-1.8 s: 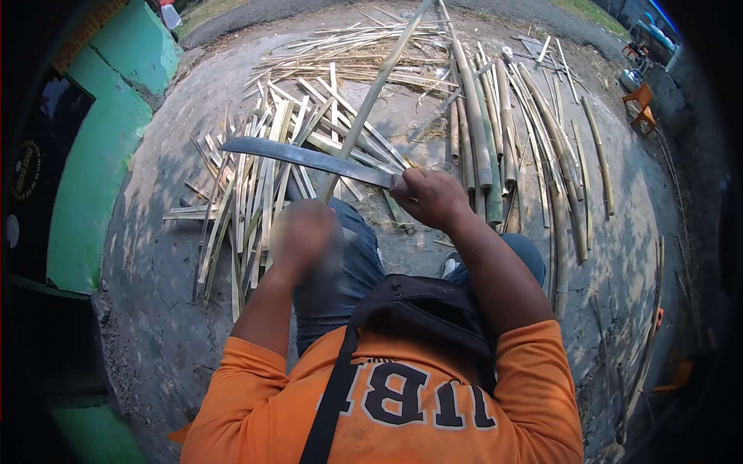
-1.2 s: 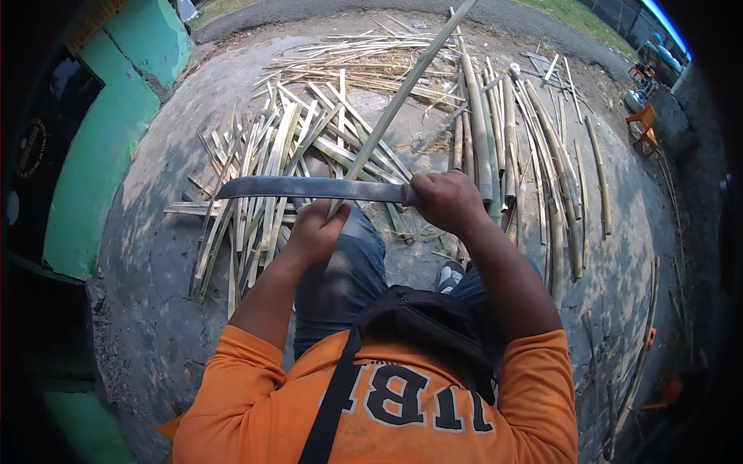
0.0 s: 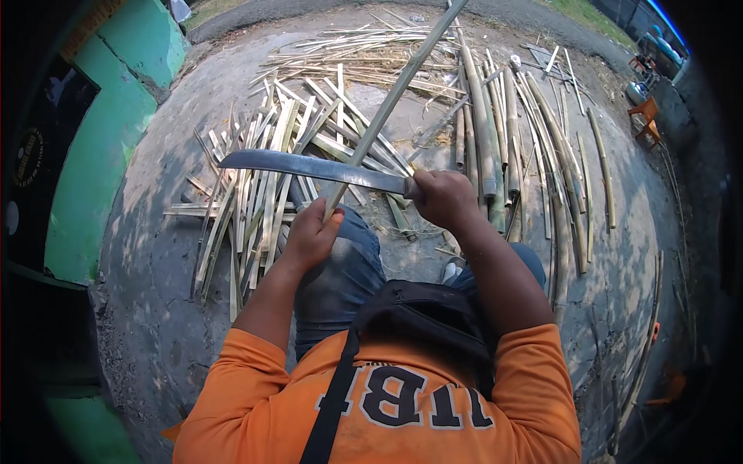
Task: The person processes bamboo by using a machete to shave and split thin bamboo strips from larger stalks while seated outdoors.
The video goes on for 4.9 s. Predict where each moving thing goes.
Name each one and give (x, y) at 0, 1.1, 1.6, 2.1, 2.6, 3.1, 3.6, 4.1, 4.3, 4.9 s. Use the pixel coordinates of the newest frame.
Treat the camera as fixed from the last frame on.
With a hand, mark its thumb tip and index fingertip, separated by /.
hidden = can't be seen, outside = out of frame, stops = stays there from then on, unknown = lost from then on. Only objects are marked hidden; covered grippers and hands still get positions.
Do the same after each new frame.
machete: (329, 171) (372, 131) (391, 92) (368, 135) (355, 130) (342, 186) (338, 178) (352, 148) (341, 154) (346, 192)
long bamboo strip: (387, 107) (429, 84) (423, 78) (403, 92) (394, 100) (421, 106) (403, 113) (398, 115) (393, 114) (407, 119)
right hand: (417, 179)/(427, 181) (454, 160)/(463, 162) (449, 158)/(458, 159) (444, 173)/(445, 169) (430, 175)/(432, 167) (428, 181)/(434, 179) (423, 180)/(431, 179) (438, 170)/(442, 171) (429, 177)/(434, 177) (430, 181)/(440, 180)

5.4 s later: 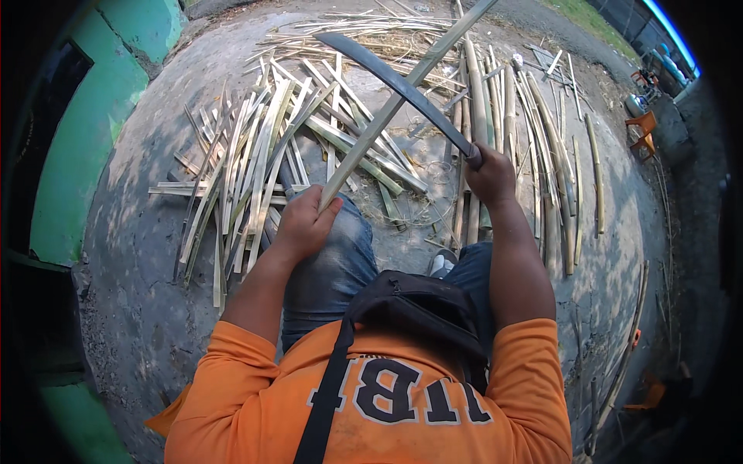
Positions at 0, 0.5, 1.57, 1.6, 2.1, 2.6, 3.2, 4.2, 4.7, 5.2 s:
machete: (404, 88) (387, 95) (377, 100) (363, 113) (412, 71) (403, 83) (399, 81) (384, 85) (455, 64) (364, 151)
long bamboo strip: (397, 100) (417, 97) (420, 92) (419, 94) (434, 86) (433, 84) (443, 90) (448, 89) (441, 90) (417, 80)
right hand: (463, 156)/(468, 153) (454, 149)/(458, 153) (452, 153)/(458, 155) (446, 157)/(453, 158) (468, 144)/(471, 146) (462, 152)/(466, 153) (470, 145)/(472, 143) (466, 152)/(468, 151) (485, 149)/(486, 146) (450, 161)/(452, 161)

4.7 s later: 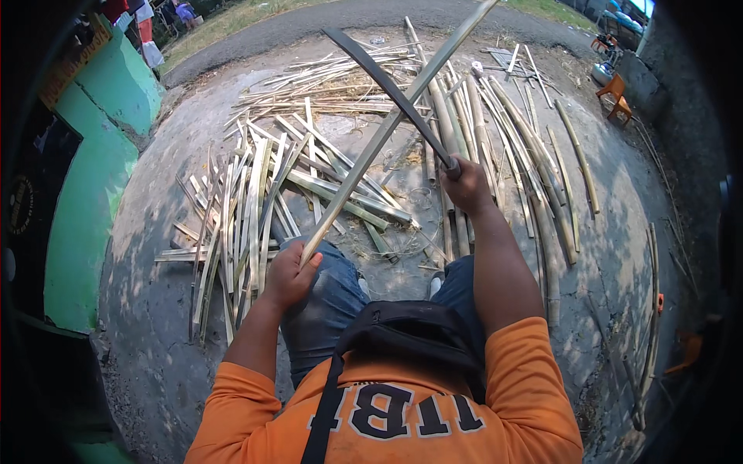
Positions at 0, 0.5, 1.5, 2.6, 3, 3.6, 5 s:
machete: (397, 96) (334, 199) (298, 232) (303, 238) (338, 140) (440, 80) (476, 129)
long bamboo strip: (389, 125) (367, 121) (353, 132) (354, 131) (354, 123) (370, 100) (402, 182)
left hand: (319, 254)/(313, 257) (317, 251)/(311, 250) (315, 248)/(308, 256) (314, 249)/(307, 252) (314, 246)/(305, 250) (311, 243)/(306, 249) (313, 315)/(284, 271)
right hand: (445, 168)/(445, 165) (415, 189)/(416, 189) (381, 211)/(386, 212) (385, 213)/(389, 212) (415, 185)/(417, 183) (449, 162)/(450, 158) (445, 138)/(438, 141)

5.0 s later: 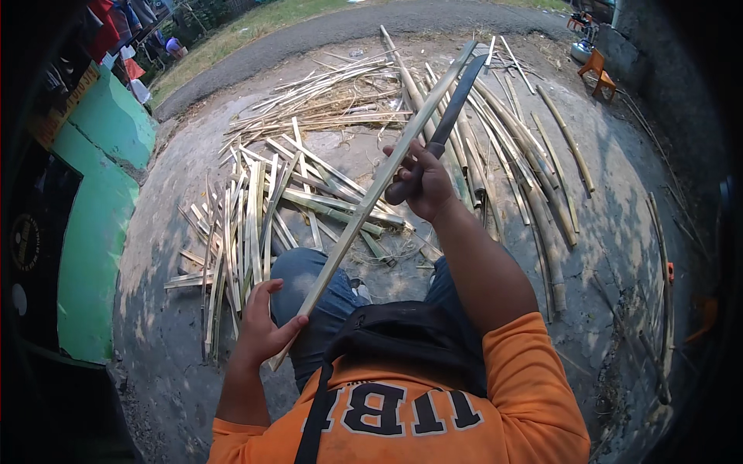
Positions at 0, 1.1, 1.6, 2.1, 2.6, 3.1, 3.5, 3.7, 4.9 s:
machete: (445, 125) (326, 128) (299, 196) (299, 224) (298, 188) (295, 202) (294, 223) (283, 235) (292, 213)
long bamboo strip: (378, 186) (342, 154) (338, 161) (338, 162) (326, 154) (329, 160) stops
left hand: (309, 319)/(279, 280) (321, 260)/(314, 263) (327, 263)/(311, 264) (325, 267)/(310, 263) (319, 266)/(308, 262) stops
right hand: (415, 138)/(410, 143) (369, 189)/(384, 184) (371, 212)/(377, 207) (372, 219)/(379, 216) (374, 206)/(379, 204) (370, 208)/(374, 209) (367, 215)/(374, 215) (361, 225)/(366, 223) (369, 211)/(375, 211)

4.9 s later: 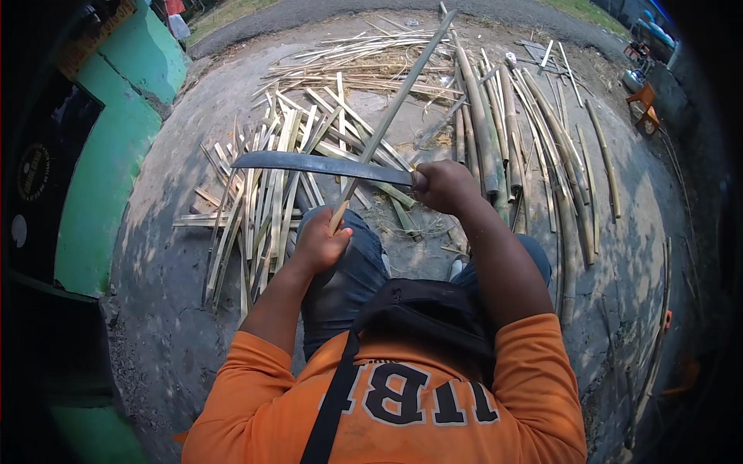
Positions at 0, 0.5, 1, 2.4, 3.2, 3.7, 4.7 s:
machete: (334, 166) (338, 178) (330, 190) (318, 207) (347, 154) (334, 188) (346, 169)
long bamboo strip: (387, 121) (400, 119) (404, 121) (388, 125) (392, 127) (398, 131) (403, 133)
right hand: (417, 180)/(423, 181) (419, 192)/(423, 191) (413, 198)/(418, 195) (404, 200)/(407, 199) (422, 181)/(428, 181) (418, 185)/(424, 185) (429, 180)/(433, 179)

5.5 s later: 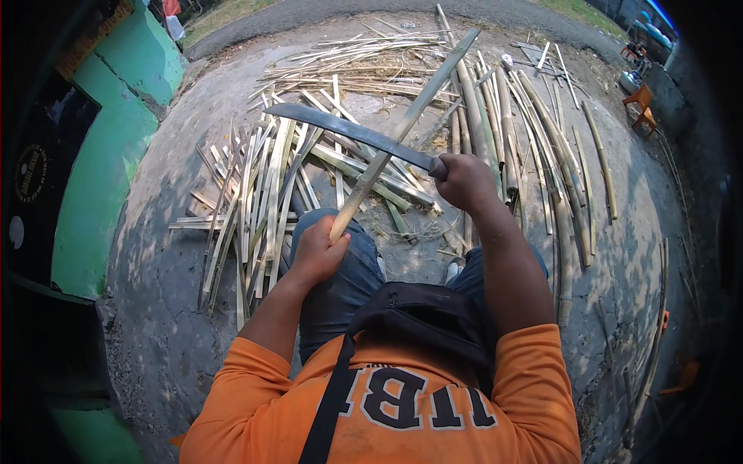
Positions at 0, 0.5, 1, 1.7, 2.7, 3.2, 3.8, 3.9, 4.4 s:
machete: (360, 133) (359, 139) (364, 129) (374, 123) (369, 131) (346, 184) (351, 172) (346, 184) (366, 132)

